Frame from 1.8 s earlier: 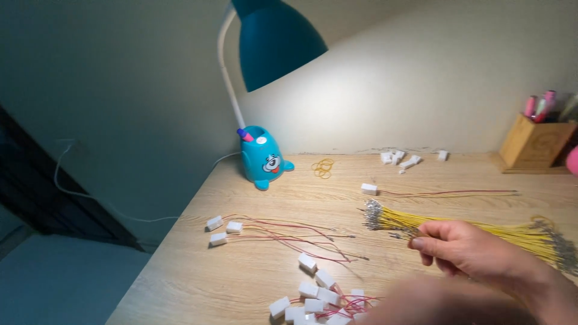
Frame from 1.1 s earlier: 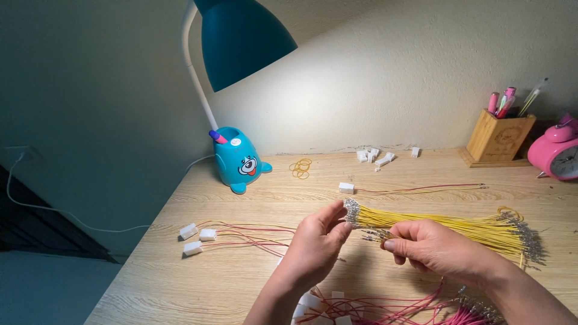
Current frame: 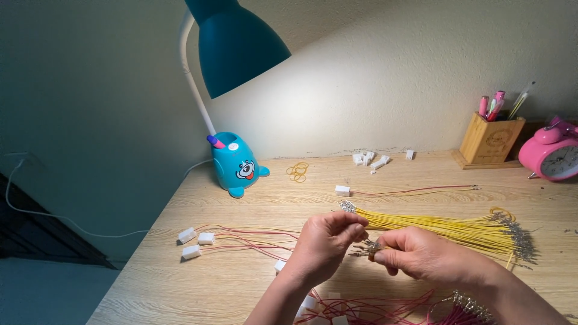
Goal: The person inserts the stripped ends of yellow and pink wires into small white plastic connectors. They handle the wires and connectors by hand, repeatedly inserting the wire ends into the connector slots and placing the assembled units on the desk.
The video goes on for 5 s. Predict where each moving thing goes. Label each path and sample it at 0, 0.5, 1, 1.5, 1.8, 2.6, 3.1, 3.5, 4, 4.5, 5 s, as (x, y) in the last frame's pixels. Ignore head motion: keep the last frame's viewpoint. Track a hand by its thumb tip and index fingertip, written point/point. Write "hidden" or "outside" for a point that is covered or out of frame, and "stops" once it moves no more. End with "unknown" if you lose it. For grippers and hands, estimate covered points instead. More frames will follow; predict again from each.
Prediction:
small bunch of yellow wires: (372, 248) (375, 231) (382, 214) (383, 223) (383, 226) (378, 238) (369, 281) (375, 288) (379, 282) (413, 248) (387, 224)
white connector with pink wire: (280, 266) (280, 266) (280, 266) (280, 266) (280, 266) (279, 273) (269, 278) (178, 306) (47, 292) (339, 224) (339, 238)
left hand: (364, 227)/(369, 224) (362, 218)/(357, 226) (359, 214)/(362, 226) (367, 224)/(361, 230) (369, 239)/(357, 231) (286, 280)/(291, 265) (269, 287)/(275, 280) (184, 317)/(192, 294) (59, 306)/(48, 272) (329, 219)/(333, 210) (342, 241)/(342, 230)
right hand: (372, 259)/(391, 268) (379, 238)/(390, 251) (382, 222)/(388, 238) (374, 232)/(370, 240) (377, 239)/(392, 252) (376, 251)/(392, 266) (368, 297)/(364, 312) (378, 307)/(388, 317) (383, 299)/(396, 308) (410, 266)/(421, 273) (380, 237)/(389, 247)

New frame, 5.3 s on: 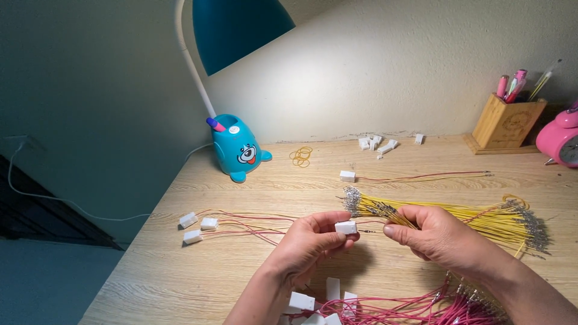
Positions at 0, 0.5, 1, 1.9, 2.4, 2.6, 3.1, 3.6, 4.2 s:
small bunch of yellow wires: (391, 214) (397, 205) (398, 206) (402, 210) (398, 212) (394, 214) (392, 216) (387, 218) (395, 210)
white connector with pink wire: (346, 227) (351, 230) (354, 228) (353, 227) (358, 230) (359, 231) (359, 231) (362, 234) (353, 229)
left hand: (348, 238)/(351, 216) (348, 230)/(355, 216) (352, 243)/(359, 216) (350, 235)/(352, 207) (356, 238)/(356, 213) (357, 239)/(360, 219) (358, 239)/(360, 222) (360, 241)/(366, 225) (350, 235)/(354, 217)
right hand: (384, 229)/(389, 238) (391, 220)/(390, 226) (393, 216)/(391, 229) (388, 224)/(392, 236) (385, 226)/(391, 237) (384, 227)/(388, 237) (382, 229)/(395, 242) (379, 230)/(400, 245) (387, 225)/(396, 237)

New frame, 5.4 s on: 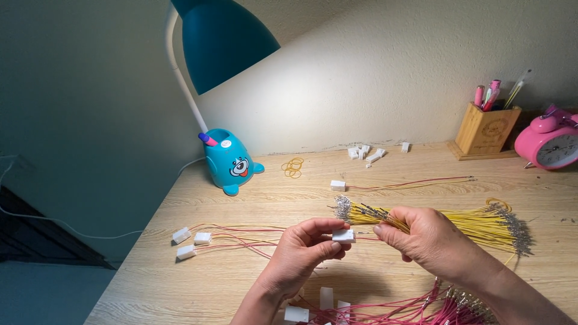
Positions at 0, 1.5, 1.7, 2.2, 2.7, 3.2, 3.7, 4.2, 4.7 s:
small bunch of yellow wires: (387, 217) (372, 228) (370, 230) (371, 230) (370, 230) (371, 222) (384, 225) stops
white connector with pink wire: (343, 236) (348, 241) (348, 241) (349, 242) (349, 244) (340, 235) (212, 215) (189, 234) (190, 231)
left hand: (342, 246)/(344, 224) (345, 249)/(351, 232) (345, 250)/(350, 233) (346, 250)/(352, 234) (347, 251)/(352, 235) (337, 240)/(342, 224) (208, 218)/(221, 207) (183, 235)/(197, 223) (295, 284)/(302, 270)
right hand: (376, 229)/(384, 243) (365, 236)/(387, 245) (366, 237)/(378, 245) (364, 238)/(380, 248) (362, 239)/(378, 250) (367, 234)/(371, 245) (381, 235)/(391, 244) stops

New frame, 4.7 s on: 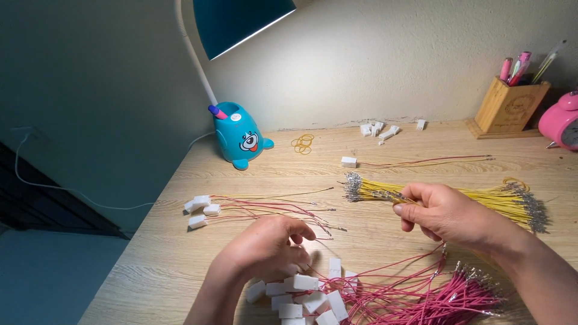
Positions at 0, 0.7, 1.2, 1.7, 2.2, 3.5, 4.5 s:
small bunch of yellow wires: (397, 198) (386, 237) (408, 274) (413, 279) (418, 227) (400, 204) (405, 199)
white connector with pink wire: (335, 268) (331, 276) (316, 241) (188, 219) (247, 152) (366, 224) (367, 217)
left hand: (305, 255)/(311, 242) (324, 276)/(342, 278) (319, 247)/(329, 233) (183, 224)/(190, 204) (245, 166)/(235, 150) (369, 210)/(367, 221) (367, 209)/(368, 212)
right hand: (396, 209)/(402, 216) (388, 250)/(404, 253) (411, 300)/(415, 290) (413, 303)/(428, 296) (420, 238)/(429, 249) (387, 216)/(396, 225) (394, 208)/(400, 221)

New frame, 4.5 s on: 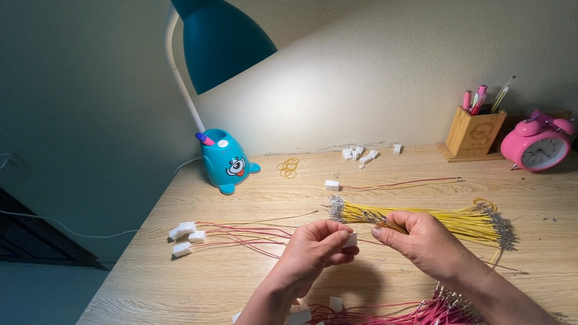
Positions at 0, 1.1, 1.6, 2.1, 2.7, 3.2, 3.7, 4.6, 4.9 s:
small bunch of yellow wires: (385, 221) (396, 208) (388, 210) (390, 209) (392, 214) (386, 223) (391, 214) (384, 224) (381, 224)
white connector with pink wire: (349, 240) (343, 229) (344, 228) (345, 229) (348, 229) (359, 237) (346, 229) (356, 235) (355, 235)
left hand: (349, 232)/(350, 235) (343, 235)/(338, 216) (344, 235)/(344, 218) (346, 235)/(345, 216) (347, 238)/(344, 219) (355, 248)/(354, 229) (346, 237)/(341, 222) (354, 247)/(352, 229) (354, 246)/(352, 230)
right hand: (374, 231)/(381, 243) (387, 217)/(395, 228) (381, 219)/(379, 233) (383, 219)/(377, 231) (382, 225)/(388, 238) (372, 234)/(382, 246) (381, 226)/(388, 238) (373, 233)/(383, 248) (371, 234)/(383, 248)

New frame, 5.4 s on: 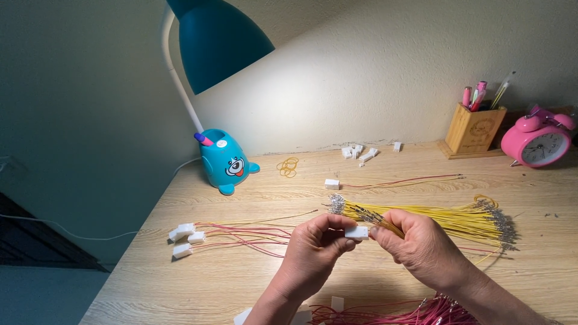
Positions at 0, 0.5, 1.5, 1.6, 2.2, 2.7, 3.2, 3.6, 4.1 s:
right hand: (371, 231)/(391, 244) (369, 233)/(382, 245) (374, 230)/(387, 243) (374, 229)/(388, 243) (372, 229)/(385, 244) (374, 228)/(385, 243) (377, 227)/(378, 239) (374, 230)/(386, 243) (377, 228)/(388, 241)

